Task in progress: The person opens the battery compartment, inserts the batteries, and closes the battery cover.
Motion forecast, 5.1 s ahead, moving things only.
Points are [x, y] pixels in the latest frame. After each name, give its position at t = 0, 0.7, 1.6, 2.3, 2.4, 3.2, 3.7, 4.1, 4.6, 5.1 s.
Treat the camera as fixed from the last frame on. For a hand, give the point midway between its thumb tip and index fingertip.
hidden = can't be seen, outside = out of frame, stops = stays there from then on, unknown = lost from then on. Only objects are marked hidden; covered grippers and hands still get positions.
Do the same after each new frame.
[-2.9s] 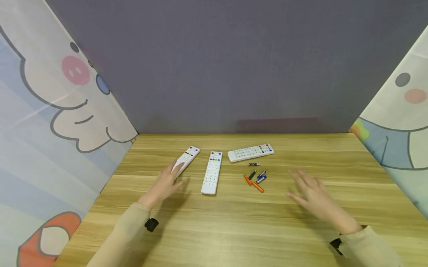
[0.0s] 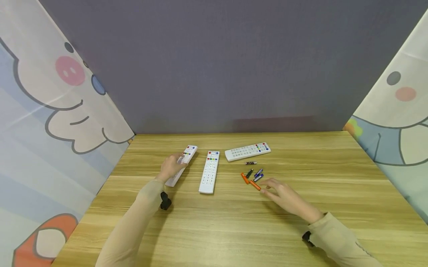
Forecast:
white remote control: [182, 165] [189, 163] [202, 163] [218, 169] [219, 169] [226, 173] [227, 176] stops
left hand: [183, 162] [188, 159] [199, 158] [211, 163] [212, 164] [218, 169] [216, 170] [213, 168] stops
right hand: [262, 190] [260, 192] [250, 195] [245, 195] [245, 195] [243, 193] [243, 196] [245, 198] [246, 202] [242, 203]

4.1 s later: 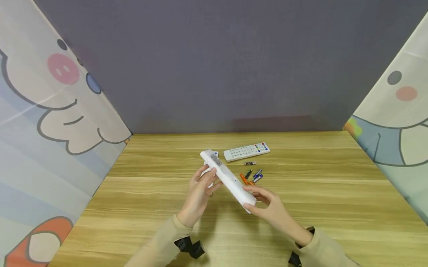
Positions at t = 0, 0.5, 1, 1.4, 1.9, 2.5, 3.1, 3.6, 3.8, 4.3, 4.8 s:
white battery cover: [245, 193] [245, 193] [244, 195] [244, 197] [244, 197] [244, 199] [245, 196] [248, 192] [249, 192] [250, 191] [256, 189]
right hand: [245, 200] [246, 205] [242, 206] [241, 204] [236, 200] [236, 203] [239, 199] [247, 195] [248, 194] [249, 193] [257, 188]

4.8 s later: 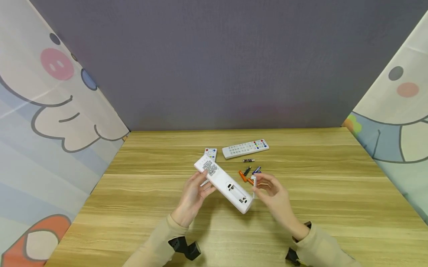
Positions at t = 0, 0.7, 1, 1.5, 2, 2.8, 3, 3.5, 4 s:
white remote control: [223, 183] [218, 185] [214, 185] stops
white battery cover: [255, 187] [272, 181] [281, 180] [289, 181] [291, 180] stops
left hand: [206, 172] [199, 174] [196, 176] stops
right hand: [255, 186] [273, 180] [281, 178] [289, 180] [291, 181] [290, 182] [287, 179] [276, 180] [266, 182]

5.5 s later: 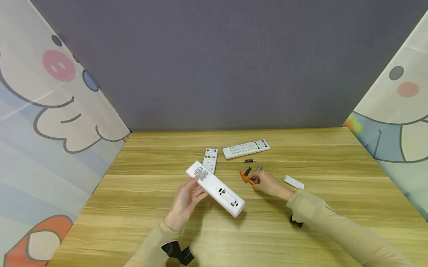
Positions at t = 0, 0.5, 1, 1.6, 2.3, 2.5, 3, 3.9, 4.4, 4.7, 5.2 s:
white remote control: [216, 188] [216, 188] [217, 189] [218, 189] [223, 189] stops
orange battery: [253, 183] [255, 183] [254, 183] [254, 185] [247, 190] [244, 192] [240, 195] [238, 195] [238, 200] stops
left hand: [198, 179] [197, 179] [197, 180] [200, 180] [205, 179] [206, 179] stops
right hand: [252, 186] [254, 185] [254, 183] [251, 182] [244, 187] [242, 189] [238, 194] [237, 201] [238, 212] [240, 214] [239, 215]

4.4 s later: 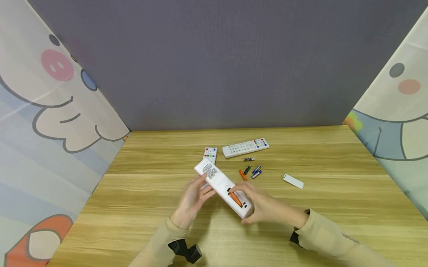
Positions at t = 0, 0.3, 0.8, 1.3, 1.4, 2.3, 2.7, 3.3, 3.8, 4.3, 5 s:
orange battery: [236, 199] [236, 200] [237, 202] [235, 201] [235, 201] [229, 198] stops
left hand: [205, 176] [206, 177] [207, 177] [205, 177] [205, 177] [200, 176] stops
right hand: [237, 211] [238, 213] [238, 214] [236, 214] [236, 215] [233, 208] [236, 193] [241, 181] [243, 176] stops

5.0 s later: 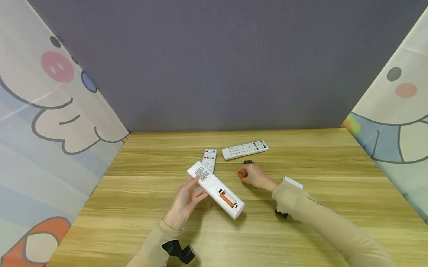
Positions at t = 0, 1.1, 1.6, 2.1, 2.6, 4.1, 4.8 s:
orange battery: [241, 176] [239, 179] [238, 178] [239, 180] [238, 186] [234, 194] [233, 193]
right hand: [241, 179] [239, 183] [240, 182] [240, 185] [240, 192] [233, 201] [240, 199]

